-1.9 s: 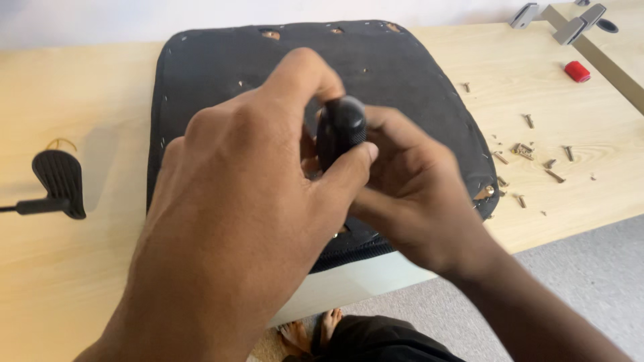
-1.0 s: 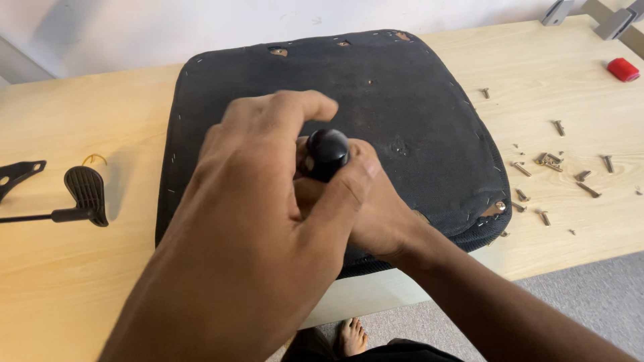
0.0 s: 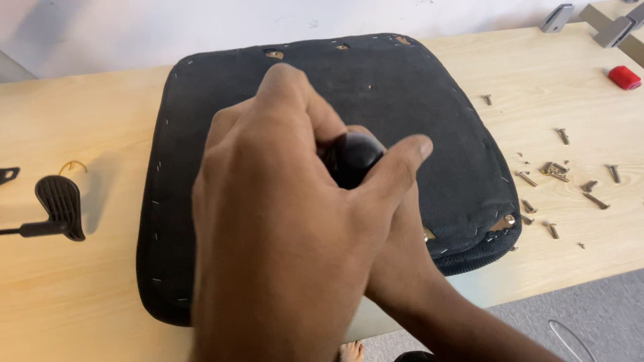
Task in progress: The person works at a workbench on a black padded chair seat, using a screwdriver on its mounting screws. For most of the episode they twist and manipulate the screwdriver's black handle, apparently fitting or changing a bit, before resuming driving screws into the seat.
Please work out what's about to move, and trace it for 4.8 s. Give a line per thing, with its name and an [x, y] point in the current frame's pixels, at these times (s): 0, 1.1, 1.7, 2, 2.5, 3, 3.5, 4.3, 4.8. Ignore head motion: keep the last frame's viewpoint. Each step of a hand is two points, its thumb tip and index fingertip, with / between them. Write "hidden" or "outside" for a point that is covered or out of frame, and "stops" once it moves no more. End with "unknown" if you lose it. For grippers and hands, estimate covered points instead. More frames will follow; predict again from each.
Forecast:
black-handled screwdriver: [351, 164] [360, 161] [357, 170] [335, 182] [315, 161] [338, 153] [309, 177] [286, 189] [292, 184]
left hand: [418, 151]/[334, 154] [382, 180]/[377, 120] [326, 166]/[292, 118] [280, 196]/[295, 138] [336, 196]/[298, 163] [339, 202]/[322, 163] [338, 206]/[330, 169] [317, 211]/[310, 182] [326, 210]/[311, 175]
right hand: [310, 191]/[317, 178] [312, 181]/[321, 183] [330, 178]/[309, 155] [318, 213]/[303, 112] [296, 188]/[310, 115] [328, 166]/[319, 107] [313, 186]/[303, 128] [278, 183]/[278, 140] [284, 175]/[273, 136]

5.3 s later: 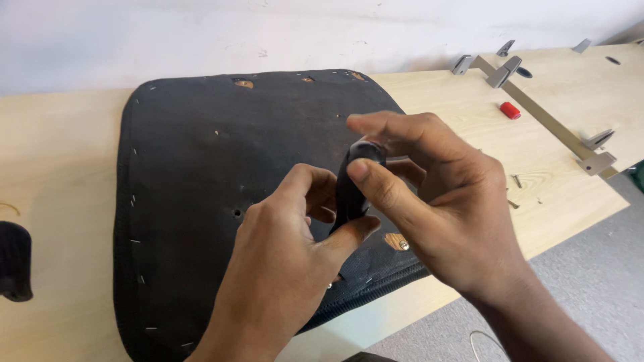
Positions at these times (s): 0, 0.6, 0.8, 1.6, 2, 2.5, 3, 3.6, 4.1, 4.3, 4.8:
black-handled screwdriver: [351, 191] [353, 187] [356, 185] [365, 169] [372, 172] [355, 178] [361, 172] [356, 178] [362, 186] [370, 167] [361, 172]
left hand: [371, 223]/[341, 209] [379, 221]/[340, 214] [378, 212]/[354, 199] [367, 214]/[352, 206] [374, 217]/[354, 206] [372, 227]/[360, 217] [369, 220]/[330, 210] [375, 214]/[340, 202] [372, 219]/[333, 201] [379, 206]/[360, 178] [384, 200]/[353, 169]
right hand: [369, 173]/[357, 136] [375, 173]/[351, 146] [371, 169]/[363, 142] [377, 162]/[367, 123] [377, 175]/[367, 132] [369, 180]/[353, 143] [377, 160]/[355, 121] [371, 161]/[360, 124] [367, 171]/[356, 135] [389, 161]/[370, 114] [378, 164]/[371, 120]

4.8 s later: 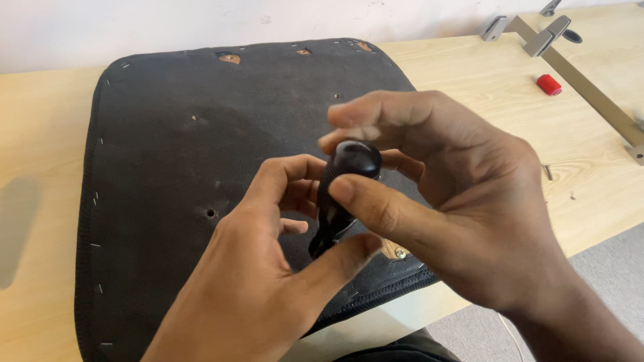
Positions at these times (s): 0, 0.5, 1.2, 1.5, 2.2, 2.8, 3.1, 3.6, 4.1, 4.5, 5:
black-handled screwdriver: [338, 199] [346, 202] [348, 200] [347, 197] [355, 203] [354, 208] [355, 205] [342, 211] [344, 214] [342, 231] [339, 221]
left hand: [368, 235]/[337, 186] [375, 229]/[327, 187] [374, 239]/[352, 200] [371, 243]/[330, 207] [381, 243]/[343, 196] [379, 247]/[337, 200] [363, 253]/[354, 214] [368, 262]/[332, 214] [351, 266]/[349, 224] [278, 256]/[299, 223] [286, 270]/[304, 229]
right hand: [356, 196]/[347, 134] [362, 187]/[354, 134] [370, 197]/[355, 147] [368, 191]/[354, 136] [372, 180]/[366, 142] [363, 189]/[359, 145] [386, 189]/[357, 152] [348, 241]/[338, 179] [375, 236]/[364, 166] [342, 223]/[370, 163] [367, 231]/[330, 158]

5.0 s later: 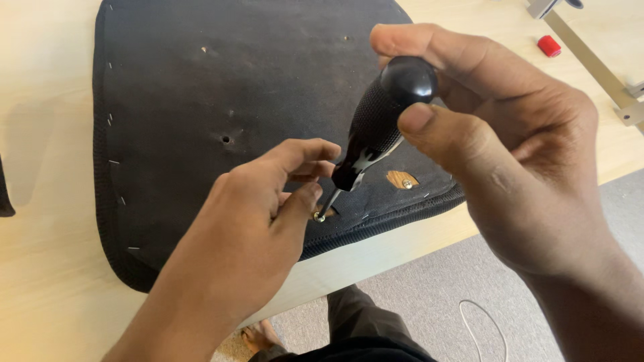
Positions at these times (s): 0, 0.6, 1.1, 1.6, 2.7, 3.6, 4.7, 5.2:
black-handled screwdriver: [376, 129] [394, 156] [387, 135] [378, 138] [359, 132] [364, 129] [340, 117] [333, 126]
left hand: [317, 185]/[329, 155] [345, 205]/[339, 200] [390, 171]/[384, 150] [404, 172]/[357, 144] [407, 144]/[377, 126] [412, 135]/[381, 126] [384, 144]/[349, 120] [385, 133]/[336, 113]
right hand: [417, 115]/[389, 49] [394, 113]/[411, 65] [404, 92]/[399, 16] [374, 95]/[359, 73] [395, 127]/[383, 63] [400, 108]/[384, 66] [374, 104]/[360, 61] [365, 111]/[352, 61]

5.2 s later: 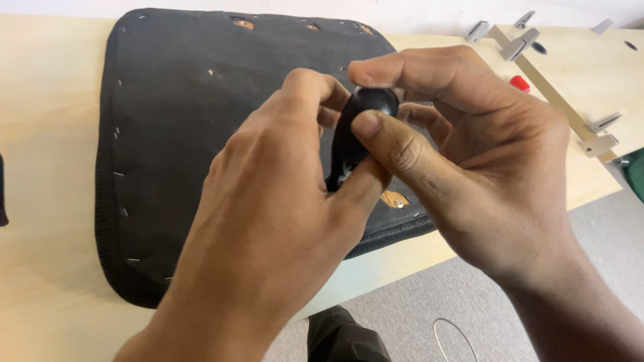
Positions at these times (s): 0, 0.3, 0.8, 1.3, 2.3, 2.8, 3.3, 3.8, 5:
black-handled screwdriver: [351, 139] [368, 135] [364, 126] [377, 120] [359, 134] [368, 128] [369, 130] [379, 131] [363, 142]
left hand: [396, 146]/[350, 128] [405, 148]/[373, 126] [404, 139]/[359, 97] [394, 142]/[366, 91] [405, 141]/[367, 107] [407, 139]/[381, 86] [405, 134]/[381, 97] [409, 140]/[381, 99] [399, 172]/[362, 125]
right hand: [381, 127]/[373, 85] [401, 122]/[385, 90] [388, 115]/[372, 78] [409, 112]/[392, 70] [389, 115]/[383, 80] [386, 118]/[382, 81] [388, 111]/[384, 82] [401, 116]/[395, 92] [379, 145]/[388, 107]

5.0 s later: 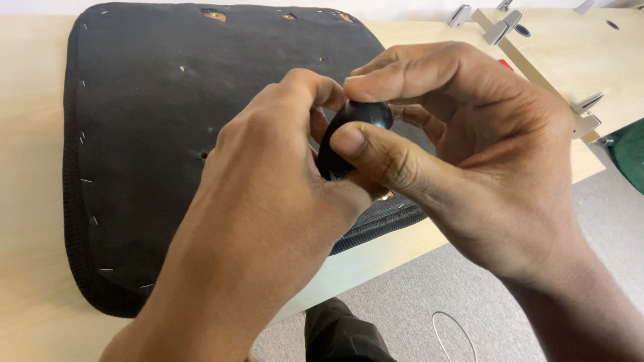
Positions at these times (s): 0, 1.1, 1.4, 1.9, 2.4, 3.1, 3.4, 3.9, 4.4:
black-handled screwdriver: [342, 139] [357, 122] [344, 138] [340, 132] [355, 128] [359, 120] [362, 135] [369, 120] [358, 129]
left hand: [382, 167]/[343, 121] [392, 131]/[373, 102] [401, 136]/[359, 112] [386, 133]/[360, 105] [393, 146]/[372, 124] [385, 132]/[371, 95] [390, 143]/[362, 113] [399, 131]/[364, 82] [404, 138]/[367, 106]
right hand: [356, 141]/[363, 101] [397, 120]/[378, 82] [371, 116]/[367, 103] [367, 128]/[364, 97] [398, 117]/[386, 81] [393, 115]/[377, 76] [374, 130]/[385, 70] [400, 121]/[403, 65] [386, 122]/[390, 77]

